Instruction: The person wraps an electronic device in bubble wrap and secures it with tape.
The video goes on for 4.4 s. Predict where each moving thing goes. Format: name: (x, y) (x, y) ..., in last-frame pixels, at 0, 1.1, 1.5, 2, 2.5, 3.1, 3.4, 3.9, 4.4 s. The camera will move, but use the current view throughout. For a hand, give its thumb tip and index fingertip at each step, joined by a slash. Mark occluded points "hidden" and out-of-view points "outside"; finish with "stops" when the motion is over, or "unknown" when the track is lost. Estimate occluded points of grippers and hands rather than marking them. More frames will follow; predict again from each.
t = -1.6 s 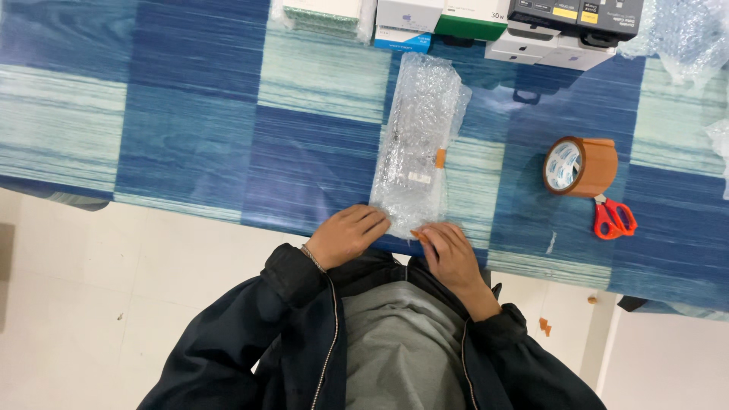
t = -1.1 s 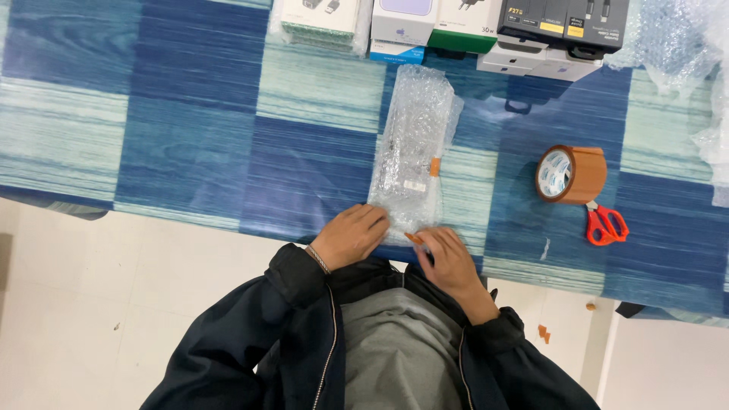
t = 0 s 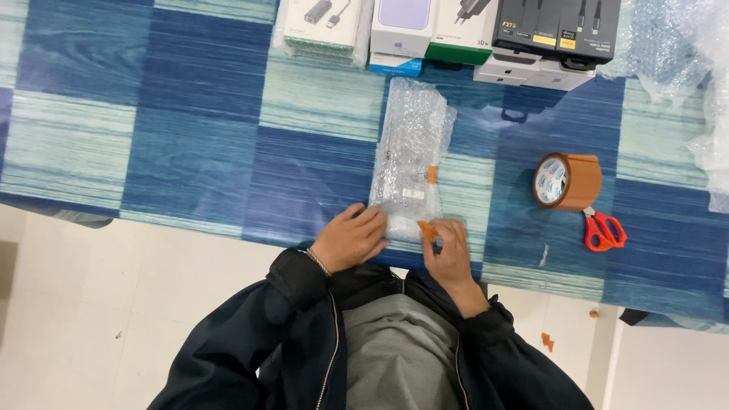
bubble-wrapped black box: (409, 161) (410, 152) (411, 151) (409, 146) stops
piece of brown tape: (427, 229) (441, 190) (438, 176) (424, 198) (419, 198) (414, 194) (412, 196) hidden hidden
left hand: (390, 241)/(386, 226) (389, 217)/(389, 207) (401, 217)/(406, 206) (400, 204)/(406, 198) (400, 204)/(410, 190) (401, 206)/(409, 198) (397, 204)/(407, 196) (409, 209)/(411, 197) (407, 209)/(408, 195)
right hand: (424, 232)/(432, 225) (423, 212)/(444, 194) (424, 210)/(442, 176) (413, 209)/(416, 205) (423, 203)/(413, 203) (408, 205)/(410, 213) (410, 205)/(407, 218) (414, 210)/(410, 193) (409, 209)/(410, 193)

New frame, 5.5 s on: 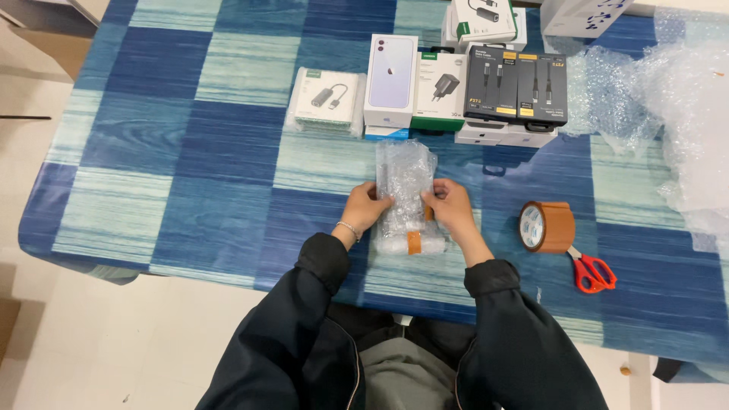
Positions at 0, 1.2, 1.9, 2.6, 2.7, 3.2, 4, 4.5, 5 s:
bubble-wrapped black box: (406, 203) (422, 208) (424, 195) (421, 220) (420, 220) (420, 219) (420, 198) (430, 225) (428, 219)
piece of brown tape: (415, 243) (413, 251) hidden hidden hidden hidden hidden (428, 179) (432, 179)
left hand: (394, 200)/(385, 189) (415, 177)/(411, 176) (411, 221)/(431, 225) (409, 271)/(409, 264) (409, 269)/(408, 264) (405, 261)/(405, 259) (433, 258)/(399, 225) (440, 272)/(443, 269) (412, 270)/(418, 262)
right hand: (422, 196)/(428, 183) (451, 191)/(460, 191) (469, 222)/(459, 213) (430, 271)/(427, 265) (430, 270)/(428, 266) (432, 263)/(433, 263) (414, 256)/(414, 250) (466, 246)/(465, 234) (438, 280)/(434, 271)

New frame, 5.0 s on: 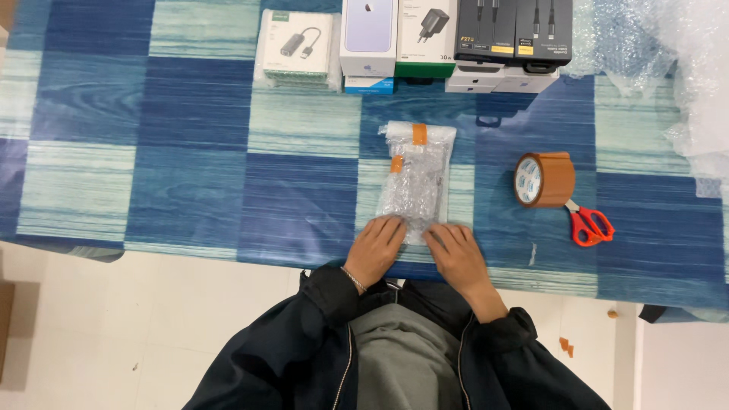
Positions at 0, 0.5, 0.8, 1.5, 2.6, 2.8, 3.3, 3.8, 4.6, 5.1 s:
brown tape roll: (543, 179) (543, 179) (543, 179) (543, 179) (543, 179) (543, 179) (546, 176) (498, 214) (482, 228) (490, 241)
left hand: (401, 233)/(407, 225) (391, 229)/(403, 223) (393, 231)/(405, 223) (402, 227)/(407, 222) (395, 217)/(393, 216) (395, 216)/(401, 204) (428, 209)/(436, 197) (491, 214)/(496, 196) (470, 228)/(464, 227) (448, 195)/(450, 200)
right hand: (429, 242)/(424, 234) (423, 232)/(423, 229) (425, 224)/(423, 224) (427, 221)/(434, 224) (430, 223)/(440, 212) (431, 221)/(438, 194) (532, 183)/(582, 168) (477, 234)/(510, 217) (464, 250)/(492, 225) (482, 265)/(507, 235)

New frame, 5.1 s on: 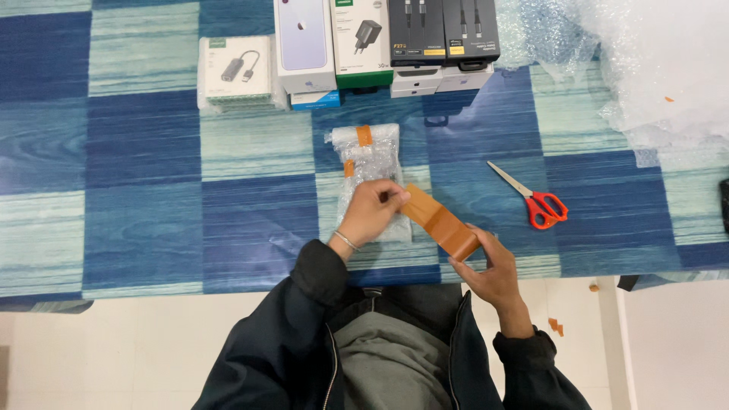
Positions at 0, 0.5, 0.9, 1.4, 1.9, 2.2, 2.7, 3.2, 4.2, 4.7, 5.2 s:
brown tape roll: (452, 235) (446, 228) (447, 226) (448, 226) (447, 225) (448, 223) (446, 223) (447, 219) (446, 216) (445, 216) (481, 173)
red-handled scissors: (533, 198) (533, 198) (535, 194) (554, 196) (537, 207) (516, 197) (501, 191) (503, 183) (531, 180) (507, 180) (507, 180)
piece of brown tape: hidden hidden hidden hidden hidden hidden hidden (447, 194) (383, 151) (335, 201) (336, 217)
left hand: (406, 195)/(408, 200) (433, 208)/(434, 209) (438, 202)/(439, 204) (453, 203)/(441, 205) (456, 203)/(446, 206) (454, 202)/(449, 204) (455, 197)/(450, 199) (454, 193)/(449, 195) (381, 147)/(394, 149) (329, 193)/(340, 195) (330, 211)/(341, 210)
right hand: (449, 259)/(469, 227) (470, 248)/(477, 223) (539, 218)/(555, 198) (565, 221)/(563, 203) (561, 233)/(540, 201) (541, 219)/(516, 192) (528, 211)/(504, 190) (527, 201)/(505, 197) (545, 199)/(547, 201) (449, 244)/(448, 231) (503, 172)/(497, 165)

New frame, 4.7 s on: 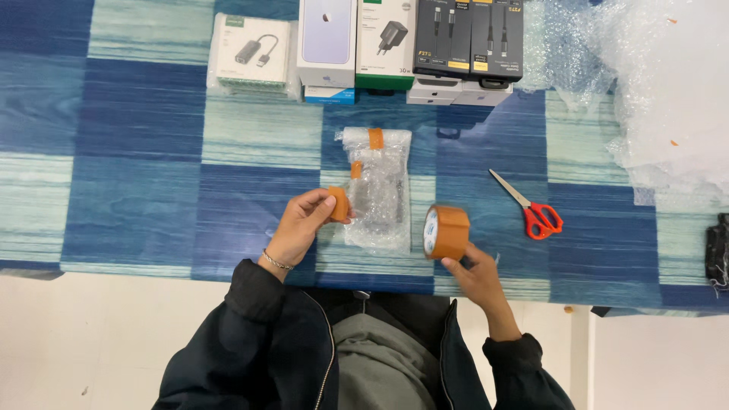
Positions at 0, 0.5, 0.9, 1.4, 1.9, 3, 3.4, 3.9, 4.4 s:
brown tape roll: (447, 232) (487, 193) stops
piece of brown tape: (338, 204) (339, 221) (344, 225) (365, 245) (385, 265) (377, 275) (385, 271) (377, 261) (388, 272)
left hand: (334, 196)/(345, 198) (333, 214)/(344, 215) (341, 216)/(352, 219) (368, 242)/(376, 255) (379, 261)/(376, 257) (376, 269)/(372, 263) (376, 269)/(376, 260) (375, 262)/(370, 260) (377, 272)/(379, 264)
right hand: (444, 258)/(445, 246) (507, 194)/(501, 187) (513, 195)/(507, 185) (435, 249)/(424, 252) (395, 277)/(377, 258) (387, 287)/(374, 266) (399, 273)/(386, 255) (426, 257)/(411, 255) (397, 278)/(393, 275)

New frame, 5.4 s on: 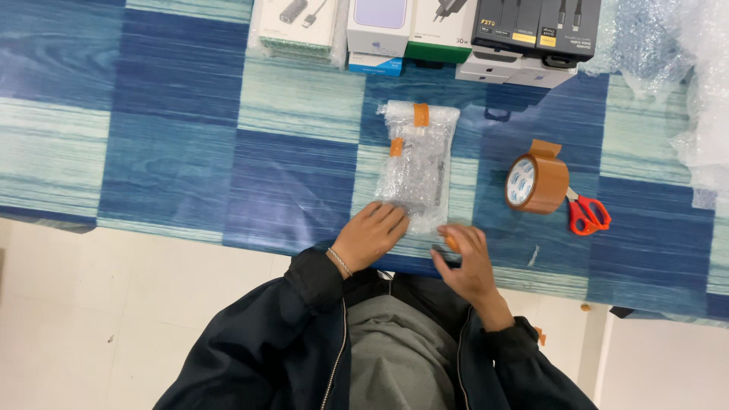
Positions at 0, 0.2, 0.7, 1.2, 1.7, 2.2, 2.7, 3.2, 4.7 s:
bubble-wrapped black box: (417, 165) (416, 163) (416, 163) (416, 163) (419, 162) (419, 159) (420, 158) (422, 152) (405, 153)
piece of brown tape: (420, 115) (421, 115) (419, 116) (419, 116) (421, 116) (422, 115) (423, 115) (427, 109) (389, 115)
piece of brown tape: (451, 243) (430, 231) (421, 224) (440, 204) (418, 236) (420, 222) (435, 216) (444, 191) (423, 198)
left hand: (406, 226)/(407, 219) (405, 222)/(409, 217) (398, 222)/(411, 211) (399, 222)/(405, 215) (398, 212)/(398, 209) (399, 216)/(404, 207) (407, 210)/(411, 204) (414, 208)/(415, 186) (423, 200)/(418, 192)
right hand: (432, 247)/(447, 224) (423, 235)/(429, 216) (423, 225)/(423, 212) (422, 216)/(440, 199) (422, 227)/(422, 227) (424, 219)/(425, 217) (424, 216)/(435, 213) (418, 207)/(444, 190) (428, 190)/(425, 202)

